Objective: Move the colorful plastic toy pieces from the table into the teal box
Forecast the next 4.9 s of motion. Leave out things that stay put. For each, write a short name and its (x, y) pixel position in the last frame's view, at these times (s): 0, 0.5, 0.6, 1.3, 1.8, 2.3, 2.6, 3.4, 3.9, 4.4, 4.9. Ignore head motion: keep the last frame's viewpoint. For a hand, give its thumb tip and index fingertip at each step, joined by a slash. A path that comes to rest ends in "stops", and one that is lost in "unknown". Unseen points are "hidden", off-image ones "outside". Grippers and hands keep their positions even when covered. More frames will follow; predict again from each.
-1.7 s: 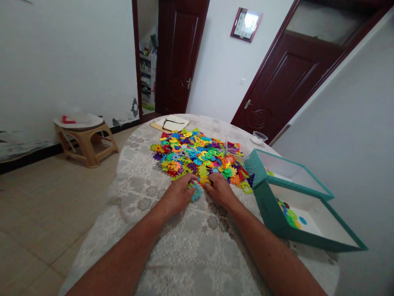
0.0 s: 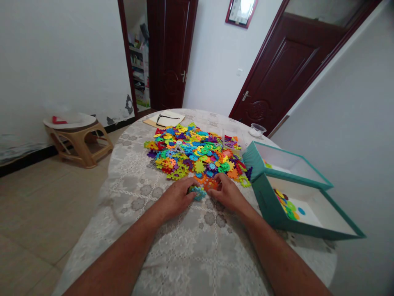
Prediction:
left hand: (195, 194)/(200, 190) (194, 197)/(201, 190) (194, 197)/(199, 195) (195, 199)/(200, 196) (195, 199)/(201, 196) (196, 199)/(201, 197) (196, 200)/(200, 198) (196, 197)/(203, 193) (203, 197)/(208, 188) (204, 192)/(202, 180) (205, 191)/(205, 185)
right hand: (209, 189)/(212, 183) (208, 197)/(200, 190) (213, 190)/(204, 183) (215, 190)/(213, 187) (216, 185)/(215, 181) (214, 187)/(214, 184) (219, 183)/(218, 183) (217, 188)/(218, 187) (216, 186)/(212, 188) (215, 181)/(212, 187) (208, 199)/(202, 183)

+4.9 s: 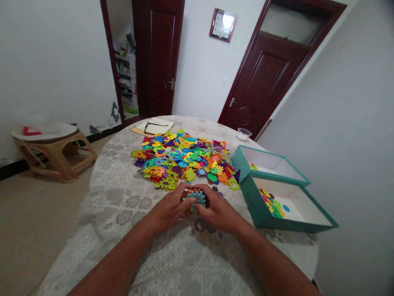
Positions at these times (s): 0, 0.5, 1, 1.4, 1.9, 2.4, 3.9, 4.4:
stack of light blue and orange gears: (195, 198) (257, 153) hidden hidden hidden hidden hidden hidden
dark blue flower discs: hidden (219, 195) (219, 195) (219, 195) (212, 195) (218, 189) (211, 188) (212, 189)
brown flower disc: (190, 196) (190, 196) (190, 196) (190, 196) (190, 196) (208, 193) (201, 184) (203, 186)
left hand: (195, 198)/(195, 192) (187, 197)/(187, 200) (185, 198)/(185, 199) (186, 201)/(188, 201) (186, 201)/(189, 199) (190, 201)/(192, 199) (190, 188)/(186, 184) (192, 190)/(192, 188)
right hand: (198, 206)/(191, 190) (256, 157)/(259, 149) (228, 188)/(227, 186) (223, 198)/(222, 195) (213, 197)/(211, 195) (219, 192)/(216, 184) (208, 189)/(208, 188) (210, 191)/(210, 186)

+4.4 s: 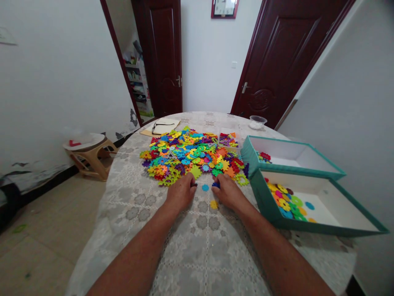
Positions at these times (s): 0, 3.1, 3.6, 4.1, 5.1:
left hand: (195, 187)/(195, 184) (280, 168)/(290, 176) (184, 206)/(184, 198) (181, 210)/(183, 206) (182, 210)/(183, 204)

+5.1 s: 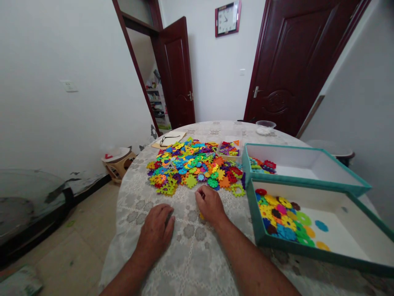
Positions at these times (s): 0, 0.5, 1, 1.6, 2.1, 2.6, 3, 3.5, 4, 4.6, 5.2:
lime green toy pieces: (168, 187) (168, 187) (168, 187) (180, 199) (196, 206) (192, 208) (194, 208) hidden hidden hidden hidden
left hand: (173, 217)/(174, 211) (171, 219)/(174, 213) (156, 177)/(148, 170) (177, 186)/(170, 181) (193, 185)/(194, 182) (187, 184)/(196, 184) (181, 182)/(193, 185) (200, 193)/(203, 192) (203, 200)/(204, 195) stops
right hand: (198, 193)/(197, 196) (198, 194)/(197, 198) (198, 195)/(197, 199) (193, 201)/(193, 206) (201, 189)/(199, 194) (196, 200)/(195, 201) (204, 193)/(201, 191) (216, 183)/(216, 179) stops

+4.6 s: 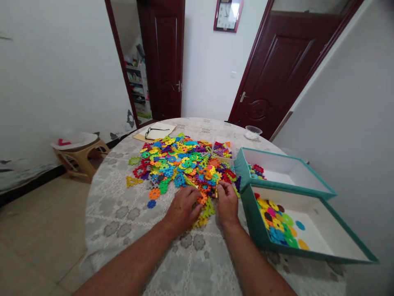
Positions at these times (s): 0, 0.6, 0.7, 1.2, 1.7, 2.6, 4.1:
left hand: (200, 204)/(203, 198) (202, 202)/(205, 198) (202, 201)/(205, 198) (201, 196)/(201, 197) (199, 194)/(199, 197) (193, 203)/(201, 199) (188, 198)/(189, 191)
right hand: (218, 185)/(218, 183) (217, 185)/(216, 183) (217, 185)/(215, 183) (216, 187)/(215, 184) (215, 188)/(215, 186) (215, 188)/(213, 186) (216, 206)/(214, 201)

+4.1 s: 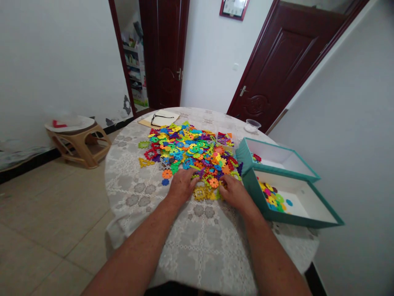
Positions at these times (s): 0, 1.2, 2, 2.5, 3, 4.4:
lime green toy pieces: (196, 177) (193, 176) (207, 180) (210, 177) hidden hidden
left hand: (197, 179)/(198, 173) (190, 179)/(198, 172) (201, 182)/(207, 174) (200, 177)/(202, 173) (200, 187)/(200, 178) (197, 176)/(196, 178)
right hand: (221, 185)/(219, 182) (215, 181)/(215, 181) (207, 182)/(207, 177) (211, 176)/(211, 174) unknown

